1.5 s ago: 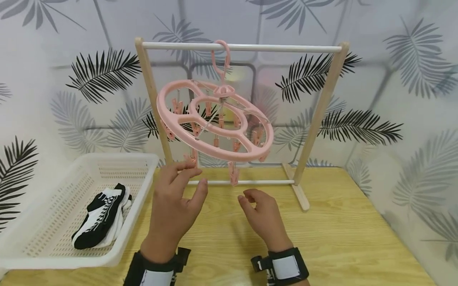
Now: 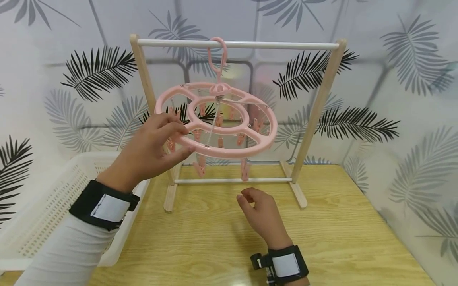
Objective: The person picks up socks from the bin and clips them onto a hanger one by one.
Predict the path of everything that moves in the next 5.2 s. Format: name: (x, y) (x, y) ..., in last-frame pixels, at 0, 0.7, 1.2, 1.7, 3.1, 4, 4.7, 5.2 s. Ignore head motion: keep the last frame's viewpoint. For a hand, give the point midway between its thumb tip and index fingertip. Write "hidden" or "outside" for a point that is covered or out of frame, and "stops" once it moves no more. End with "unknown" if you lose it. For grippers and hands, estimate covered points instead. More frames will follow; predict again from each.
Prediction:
black and white checkered sock: (93, 214) (93, 214) (93, 214) (93, 214) (101, 215) (106, 216) (106, 213) (107, 208)
left hand: (194, 143) (206, 146) (213, 143) (218, 145) (121, 186) (124, 187) (122, 180) (123, 169)
right hand: (238, 190) (226, 171) (217, 161) (225, 165) (230, 164) stops

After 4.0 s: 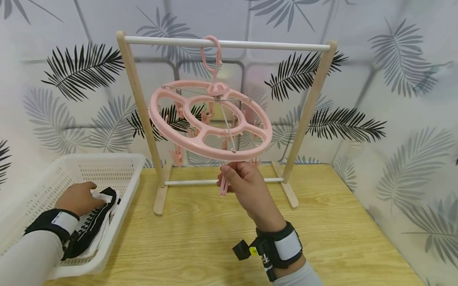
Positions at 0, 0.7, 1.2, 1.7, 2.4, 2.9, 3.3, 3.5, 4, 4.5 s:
black and white checkered sock: (91, 222) (91, 219) (92, 214) (115, 203) (203, 216) (219, 219) (223, 219) (222, 218) (228, 218) (231, 214)
left hand: (111, 191) (108, 183) (110, 172) (132, 166) (205, 190) (221, 192) (223, 191) (223, 190) (218, 186) (185, 150)

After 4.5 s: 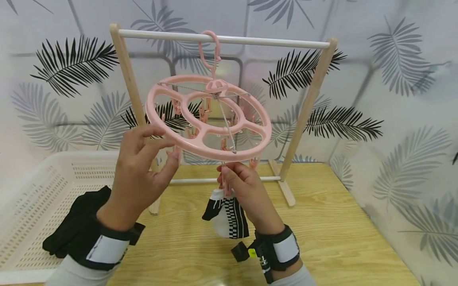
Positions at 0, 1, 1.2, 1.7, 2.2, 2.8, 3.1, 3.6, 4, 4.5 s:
black and white checkered sock: (228, 214) (237, 208) (241, 205) (248, 194) (261, 174) stops
left hand: (181, 148) (174, 137) (178, 140) (186, 146) (190, 149) (202, 150) (203, 151) (204, 150) (205, 150) (207, 155)
right hand: (222, 167) (236, 160) (241, 158) (250, 154) (264, 153) (230, 165) (220, 160) (215, 163) (217, 167) (222, 169)

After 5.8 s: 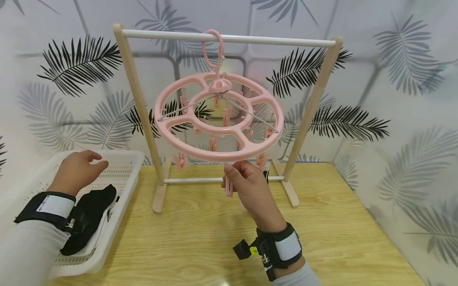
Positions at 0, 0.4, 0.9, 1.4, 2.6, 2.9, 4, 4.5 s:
black sock: (89, 214) (94, 215) (95, 214) (101, 199) (194, 206) (212, 216) (218, 216) (216, 219)
left hand: (116, 158) (111, 191) (107, 191) (116, 172) (197, 188) (216, 196) (222, 192) (223, 192)

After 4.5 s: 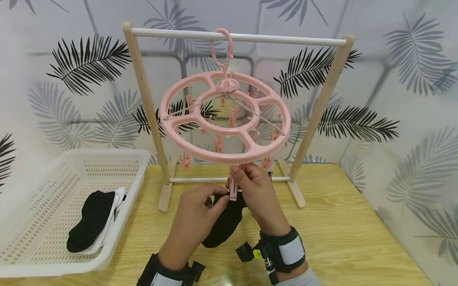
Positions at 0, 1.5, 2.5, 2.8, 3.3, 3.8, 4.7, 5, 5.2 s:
pink round clip hanger: (226, 114) (226, 114) (228, 113) (228, 112) (221, 112) (218, 114) stops
black sock: (225, 218) (228, 212) (236, 204) (245, 199) (249, 192) (256, 190) (251, 194) stops
left hand: (230, 191) (203, 176) (185, 136) (192, 139) (194, 139) (200, 142) (204, 145) stops
right hand: (233, 172) (233, 169) (235, 163) (242, 159) (247, 157) (258, 152) (250, 160) (234, 158) (229, 155)

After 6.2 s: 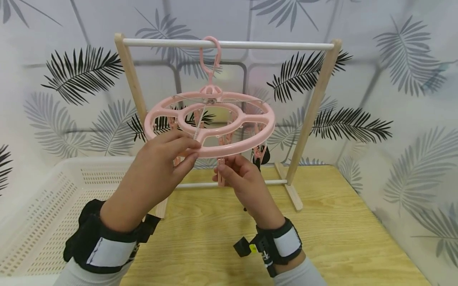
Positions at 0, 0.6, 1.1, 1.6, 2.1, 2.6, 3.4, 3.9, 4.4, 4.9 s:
black sock: (83, 221) (83, 221) (83, 221) (83, 221) (83, 221) (88, 225) (94, 229) (93, 228) (110, 209) (143, 208)
left hand: (202, 152) (206, 156) (194, 145) (143, 138) (131, 162) unknown
right hand: (220, 162) (227, 165) (229, 166) (230, 167) stops

